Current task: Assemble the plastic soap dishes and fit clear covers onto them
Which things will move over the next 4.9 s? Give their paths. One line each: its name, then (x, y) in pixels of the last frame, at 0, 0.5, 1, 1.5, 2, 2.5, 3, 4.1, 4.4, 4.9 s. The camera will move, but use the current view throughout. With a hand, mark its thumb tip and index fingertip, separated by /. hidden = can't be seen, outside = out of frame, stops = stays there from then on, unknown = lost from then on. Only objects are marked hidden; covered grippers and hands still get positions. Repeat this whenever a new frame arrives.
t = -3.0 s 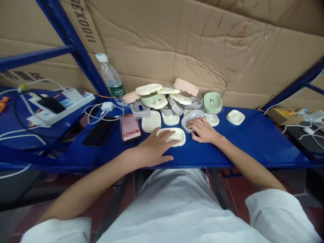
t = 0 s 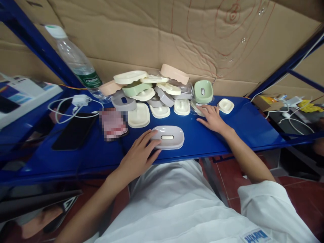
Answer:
lavender soap dish tray: (168, 137) (168, 138) (165, 141) (164, 140) (202, 134) (229, 115) (236, 116) stops
clear plastic cover: (199, 109) (189, 123) (166, 138) (165, 137) (202, 131) (229, 113) (237, 114) stops
green soap dish tray: (204, 92) (204, 92) (204, 92) (204, 92) (204, 92) (204, 92) (204, 99) (168, 138) (168, 139) (162, 129)
cream soap dish base: (226, 106) (226, 106) (226, 106) (226, 106) (226, 106) (226, 106) (226, 106) (221, 101) (221, 99) (182, 131)
left hand: (159, 150)/(162, 143) (159, 150)/(162, 145) (160, 151)/(160, 130) (160, 152)/(159, 133) (161, 154)/(163, 140) (161, 153)/(163, 144) (161, 154)/(163, 144) (162, 154)/(166, 144) (161, 154)/(167, 145) (153, 145)/(157, 138)
right hand: (198, 118)/(197, 106) (190, 133)/(185, 123) (171, 148)/(161, 135) (169, 152)/(159, 141) (207, 144)/(203, 129) (225, 113)/(228, 103) (204, 111)/(204, 106) (213, 104)/(213, 101) (219, 104)/(220, 103) (190, 138)/(183, 137)

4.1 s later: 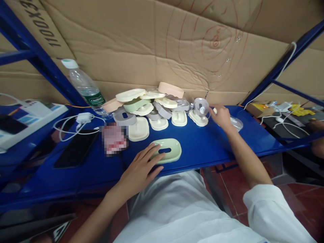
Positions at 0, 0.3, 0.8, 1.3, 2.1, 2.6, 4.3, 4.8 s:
green soap dish tray: (166, 151) (166, 151) (160, 142) (163, 152) (164, 149) (166, 150) (166, 155) (166, 156)
cream soap dish base: (215, 111) (215, 109) (180, 142) (167, 168) (165, 150) (167, 150) (168, 154) (168, 156)
clear plastic cover: hidden hidden hidden hidden hidden hidden (195, 128) (168, 148)
left hand: (161, 167)/(165, 156) (161, 166)/(166, 157) (152, 158)/(156, 150) (161, 166)/(163, 161) (158, 164)/(163, 160) (161, 167)/(164, 151) (164, 172)/(167, 158) (162, 171)/(160, 144)
right hand: (208, 114)/(207, 111) (214, 113)/(215, 112) (188, 148)/(182, 148) (178, 168)/(170, 155) (177, 160)/(170, 156) (185, 114)/(187, 101) (201, 129)/(205, 125) (184, 157)/(177, 145)

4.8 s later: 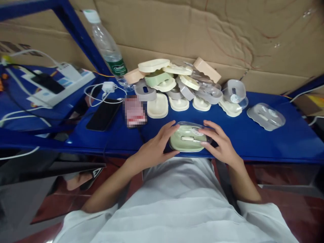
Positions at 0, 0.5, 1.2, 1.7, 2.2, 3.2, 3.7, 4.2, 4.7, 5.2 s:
green soap dish tray: (187, 140) (187, 139) (188, 137) (261, 98) (269, 100) stops
clear plastic cover: (190, 132) (188, 134) (188, 135) (263, 95) (271, 97) stops
cream soap dish base: (157, 106) (157, 106) (157, 106) (157, 106) (157, 106) (157, 106) (157, 106) (157, 106) (165, 117) (177, 129)
lavender soap dish tray: (145, 90) (145, 90) (145, 90) (145, 90) (145, 90) (145, 90) (145, 90) (145, 90) (145, 90) (142, 96)
left hand: (177, 152)/(180, 125) (179, 151)/(182, 128) (177, 149)/(179, 132) (177, 147)/(180, 133) (176, 148)/(180, 139) (177, 149)/(181, 140) (177, 149)/(181, 140) (173, 136)/(174, 121) (176, 141)/(181, 133) (176, 143)/(182, 138)
right hand: (202, 144)/(198, 130) (199, 149)/(190, 140) (192, 152)/(187, 137) (255, 112)/(268, 94) (269, 104)/(274, 99) (197, 151)/(190, 145) (198, 151)/(191, 146) (198, 151)/(190, 146) (198, 141)/(190, 139) (156, 105)/(154, 102)

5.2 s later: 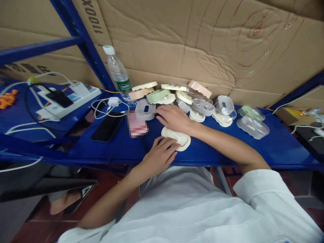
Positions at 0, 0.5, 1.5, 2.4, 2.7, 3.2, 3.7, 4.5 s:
cream soap dish base: (176, 138) (178, 139) (181, 150) (183, 146) (183, 145) (182, 144) (182, 144) hidden
lavender soap dish tray: (145, 110) (153, 113) (184, 138) (184, 143) (183, 143) (183, 143) (183, 142) (184, 145)
clear plastic cover: hidden hidden (203, 104) (203, 104) (197, 104) (199, 102) (206, 108) (184, 143)
left hand: (175, 151)/(181, 147) (173, 153)/(182, 150) (176, 151)/(175, 132) (176, 156)/(176, 148) (176, 155)/(176, 147) (175, 155)/(176, 147) (176, 155)/(176, 138) (176, 154)/(176, 133)
right hand: (158, 117)/(156, 115) (158, 116)/(156, 115) (188, 152)/(190, 145) (202, 146)/(192, 134) (186, 103)/(184, 94) (194, 102)/(193, 95) (216, 109)/(215, 104) (200, 151)/(196, 150)

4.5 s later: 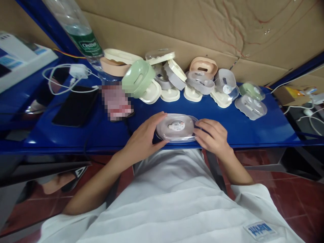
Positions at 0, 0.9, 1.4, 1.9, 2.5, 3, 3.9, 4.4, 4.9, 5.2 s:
lavender soap dish tray: (176, 129) (177, 130) (265, 136) (265, 118) stops
clear plastic cover: (177, 126) (177, 127) (266, 133) (266, 115) stops
green soap dish tray: (138, 78) (138, 78) (138, 78) (138, 78) (138, 78) (148, 81) (189, 143) (169, 111) (173, 110) (174, 111)
cream soap dish base: (150, 92) (150, 92) (150, 92) (150, 92) (150, 92) (150, 92) (167, 114) (169, 123) (173, 121) (174, 123)
left hand: (167, 138)/(167, 114) (170, 141)/(170, 119) (168, 138)/(170, 129) (168, 139)/(171, 130) (169, 140)/(171, 130) (165, 135)/(169, 121) (173, 154)/(179, 146) (161, 125)/(163, 116) (164, 130)/(167, 116) (165, 130)/(167, 113)
right hand: (194, 134)/(190, 133) (187, 143)/(184, 128) (259, 142)/(270, 134) (264, 119)/(277, 112) (180, 98)/(172, 86) (154, 97)/(151, 93) (182, 123)/(175, 124) (178, 133)/(174, 118) (184, 125)/(179, 115) (186, 123)/(181, 115)

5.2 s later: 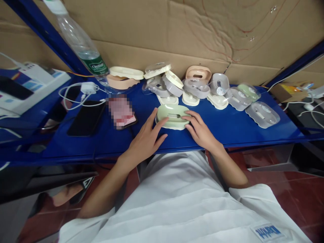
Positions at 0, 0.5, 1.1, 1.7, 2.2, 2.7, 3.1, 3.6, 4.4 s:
green soap dish tray: (173, 116) (171, 116) (171, 119) (171, 119) (171, 120) (168, 121) (168, 121) (168, 121) (232, 124)
cream soap dish base: (174, 127) (172, 127) (172, 130) (171, 121) (171, 122) hidden hidden hidden hidden
clear plastic cover: (196, 86) (196, 86) (196, 86) (197, 83) (198, 80) (169, 117) (168, 117) (168, 119) (234, 122)
left hand: (166, 134)/(168, 119) (164, 133)/(165, 115) (162, 129)/(161, 115) (163, 132)/(162, 125) (163, 132)/(162, 125) (161, 129)/(155, 110) (161, 130)/(158, 113) (161, 131)/(158, 115) (162, 131)/(162, 124)
right hand: (186, 126)/(180, 119) (185, 128)/(179, 118) (180, 132)/(176, 118) (196, 89)/(199, 76) (198, 85)/(203, 75) (177, 128)/(171, 114) (175, 132)/(169, 114) (176, 132)/(167, 116) (233, 134)/(240, 119)

